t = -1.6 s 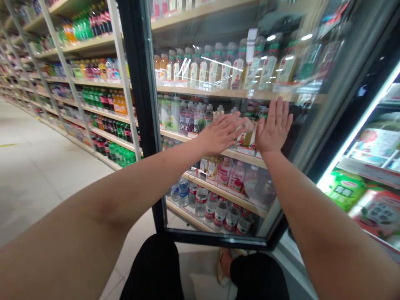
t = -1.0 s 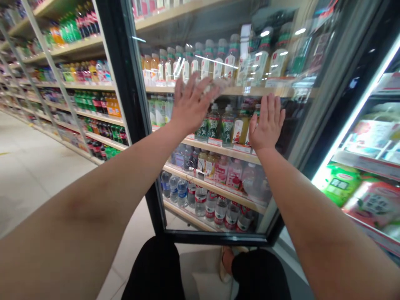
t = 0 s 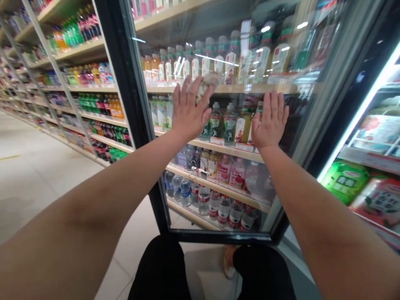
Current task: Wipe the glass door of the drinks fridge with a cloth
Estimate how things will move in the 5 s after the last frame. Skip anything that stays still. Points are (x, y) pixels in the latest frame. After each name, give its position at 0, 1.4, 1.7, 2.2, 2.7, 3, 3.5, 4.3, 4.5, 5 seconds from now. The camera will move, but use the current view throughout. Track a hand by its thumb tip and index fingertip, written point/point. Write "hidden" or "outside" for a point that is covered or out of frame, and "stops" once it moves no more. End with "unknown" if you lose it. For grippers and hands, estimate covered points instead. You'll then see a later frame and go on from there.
crumpled whitish cloth: (206, 85) (217, 111) (203, 75) (201, 82) (206, 106) hidden hidden (227, 124) (234, 100) (220, 125)
left hand: (210, 113)/(214, 92) (210, 130)/(221, 113) (206, 110)/(210, 88) (204, 114)/(209, 92) (211, 130)/(214, 110) (213, 116)/(215, 96) (213, 116)/(211, 94) (226, 144)/(235, 129) (228, 116)/(237, 103) (217, 131)/(228, 104)
right hand: (257, 115)/(265, 94) (257, 115)/(266, 94) (258, 115)/(266, 94) (257, 116)/(267, 95) (258, 116)/(267, 96) (256, 117)/(268, 96) (258, 116)/(268, 95) (258, 116)/(266, 97) (260, 115)/(268, 95) (212, 123)/(202, 105)

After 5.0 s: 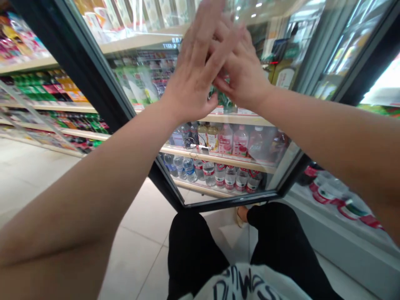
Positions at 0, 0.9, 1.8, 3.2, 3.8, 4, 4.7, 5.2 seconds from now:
crumpled whitish cloth: (224, 77) outside outside outside outside outside outside outside
left hand: (220, 89)/(232, 35) (210, 25)/outside (218, 23)/outside (222, 26)/outside (221, 25)/outside (217, 30)/outside (226, 31)/outside (218, 37)/outside
right hand: (212, 75)/(191, 43) outside outside (253, 12)/outside (241, 23)/outside outside outside outside

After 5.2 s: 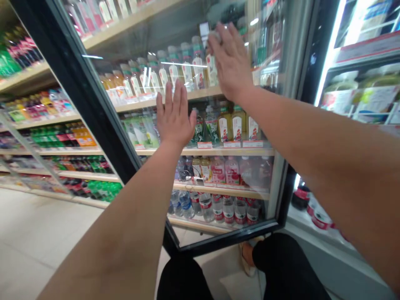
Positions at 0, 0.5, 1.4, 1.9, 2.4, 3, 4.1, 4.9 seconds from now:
crumpled whitish cloth: (214, 40) (214, 38) (233, 54) (226, 65) (225, 75) (231, 81) (223, 55) (221, 63)
left hand: (198, 112)/(185, 85) (196, 119)/(188, 94) stops
right hand: (214, 65)/(203, 45) (212, 69)/(201, 47) (232, 80)/(224, 57) (230, 88)/(218, 67) (229, 93)/(217, 76) (237, 98)/(225, 80) (230, 79)/(216, 56) (223, 88)/(216, 64)

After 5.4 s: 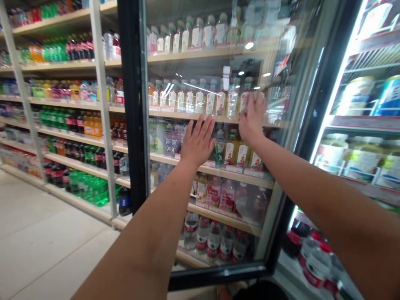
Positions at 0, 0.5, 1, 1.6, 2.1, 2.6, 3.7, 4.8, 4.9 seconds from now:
crumpled whitish cloth: (251, 98) (277, 92) (264, 92) (268, 97) (218, 104) (246, 101) (226, 129) (212, 124) (222, 142)
right hand: (246, 114)/(250, 98) (265, 101)/(273, 88) (260, 108)/(257, 91) (265, 114)/(259, 100) (224, 118)/(210, 104) (244, 116)/(238, 100) (228, 139)/(226, 117) (242, 128)/(245, 111) (242, 129)/(244, 111)

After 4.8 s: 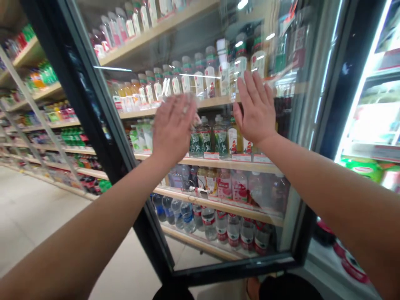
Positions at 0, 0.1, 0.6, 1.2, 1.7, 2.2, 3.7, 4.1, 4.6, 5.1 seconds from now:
crumpled whitish cloth: (191, 110) (209, 131) (188, 107) (203, 120) (207, 123) (195, 90) (192, 81) (222, 89) (190, 89) (199, 108)
left hand: (187, 123)/(196, 101) (193, 133)/(211, 120) (186, 127)/(199, 111) (191, 132)/(206, 115) (195, 131)/(213, 123) (190, 110)/(209, 98) (189, 107)/(206, 88) (217, 110)/(232, 99) (189, 114)/(201, 96) (193, 123)/(208, 108)
right hand: (235, 107)/(234, 81) (235, 107)/(234, 81) (237, 107)/(234, 81) (236, 107)/(234, 81) (237, 108)/(234, 79) (244, 104)/(236, 80) (245, 105)/(235, 81) (242, 104)/(236, 81) (239, 105)/(236, 80) (243, 106)/(238, 82)

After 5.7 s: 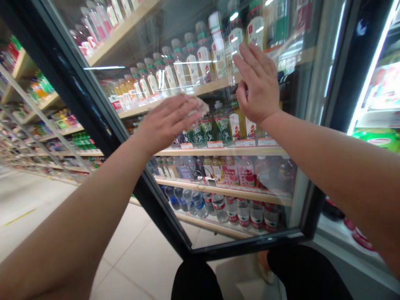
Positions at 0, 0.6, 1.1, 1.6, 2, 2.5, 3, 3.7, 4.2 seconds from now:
crumpled whitish cloth: (196, 107) (174, 70) (178, 85) (209, 111) (216, 118) (222, 129) (218, 124) (178, 94) (192, 90)
left hand: (185, 121)/(200, 111) (178, 99)/(189, 80) (176, 107)/(188, 88) (195, 122)/(213, 113) (203, 129)/(222, 119) (206, 133)/(227, 125) (205, 132)/(228, 124) (181, 121)/(196, 101) (192, 115)/(205, 98)

